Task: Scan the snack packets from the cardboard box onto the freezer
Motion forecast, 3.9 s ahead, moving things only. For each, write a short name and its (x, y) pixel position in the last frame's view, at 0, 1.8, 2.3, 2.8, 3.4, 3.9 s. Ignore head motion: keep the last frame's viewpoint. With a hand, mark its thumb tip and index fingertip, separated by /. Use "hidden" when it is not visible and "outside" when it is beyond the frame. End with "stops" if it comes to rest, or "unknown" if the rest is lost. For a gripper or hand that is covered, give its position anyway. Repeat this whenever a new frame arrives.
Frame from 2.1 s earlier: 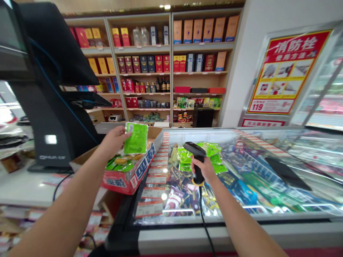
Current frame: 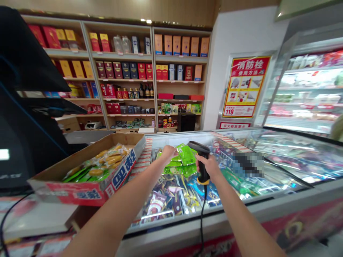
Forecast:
black handheld barcode scanner: (203, 156) (173, 162) (173, 162) (170, 165) (169, 166) (191, 159)
green snack packet: hidden (96, 168) (122, 138) (152, 151) (152, 152) (173, 169)
left hand: (180, 149)/(177, 148) (98, 160)/(94, 164) (111, 137)/(108, 139) (146, 152)/(143, 156) (146, 154)/(143, 157) (166, 166)/(164, 163)
right hand: (194, 155)/(197, 160) (167, 165)/(168, 166) (167, 165)/(167, 166) (163, 172)/(167, 174) (163, 173)/(166, 175) (184, 160)/(187, 163)

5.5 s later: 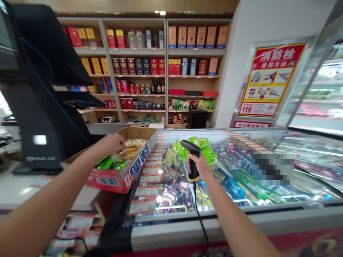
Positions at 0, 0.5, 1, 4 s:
black handheld barcode scanner: (193, 153) (195, 156) (195, 155) (212, 159)
left hand: (126, 149)/(123, 152) (113, 153)/(110, 153) unknown
right hand: (186, 154)/(189, 159) (188, 157)/(190, 160) (189, 157)/(190, 159) (204, 159)/(206, 164)

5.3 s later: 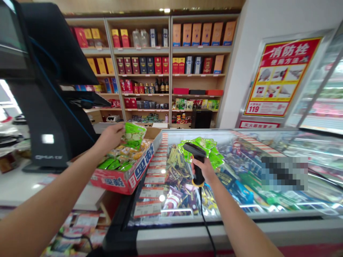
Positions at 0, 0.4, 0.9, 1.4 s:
black handheld barcode scanner: (197, 156) (199, 157) (190, 166) (190, 165)
green snack packet: (135, 135) (171, 153) (166, 154) (165, 154)
left hand: (128, 130)/(124, 131) (170, 146)/(166, 148) (167, 150)/(162, 150) (167, 151)/(162, 150)
right hand: (191, 159)/(191, 159) (193, 159)/(192, 159) (186, 173)/(186, 175) (186, 171)/(188, 175)

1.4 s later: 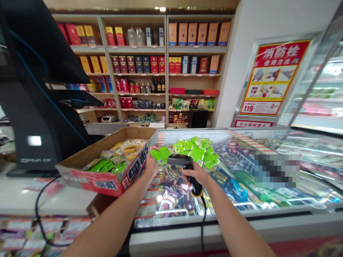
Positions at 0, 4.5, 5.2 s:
black handheld barcode scanner: (185, 166) (189, 160) (186, 166)
green snack packet: hidden (124, 135) (164, 149)
left hand: (162, 151)/(157, 151) (122, 129)/(120, 133) (162, 145)/(158, 148)
right hand: (181, 172)/(183, 175) (183, 163)/(184, 165) (181, 174)/(184, 176)

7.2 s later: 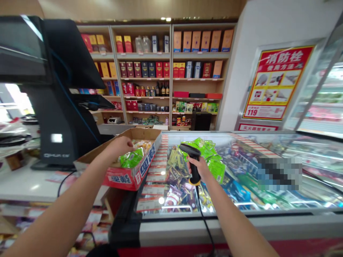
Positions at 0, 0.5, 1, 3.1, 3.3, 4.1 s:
black handheld barcode scanner: (193, 156) (194, 159) (194, 158) (212, 153) (211, 153) (204, 154)
green snack packet: (131, 158) (134, 158) hidden hidden (196, 147) hidden
green snack packet: hidden hidden hidden (132, 157) (132, 157) (136, 143)
left hand: (136, 150)/(133, 149) (131, 159)/(127, 156) unknown
right hand: (187, 158)/(188, 161) (188, 160)/(189, 162) (188, 160)/(188, 162) (206, 151)/(207, 155) (205, 151)/(206, 157) (198, 154)/(200, 160)

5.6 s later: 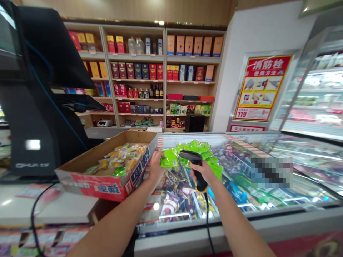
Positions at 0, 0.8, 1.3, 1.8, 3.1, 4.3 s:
black handheld barcode scanner: (195, 162) (234, 168) (192, 158) (193, 161) stops
green snack packet: (169, 158) (195, 154) hidden hidden hidden hidden
small green snack packet: (120, 171) (120, 171) (120, 171) hidden (169, 158) hidden
left hand: (163, 164)/(165, 160) (193, 163)/(200, 163) (128, 160)/(129, 160) (120, 174)/(125, 169) (170, 153)/(169, 152) unknown
right hand: (189, 165)/(192, 169) (223, 166)/(227, 172) (185, 159)/(188, 163) (186, 162)/(187, 164) stops

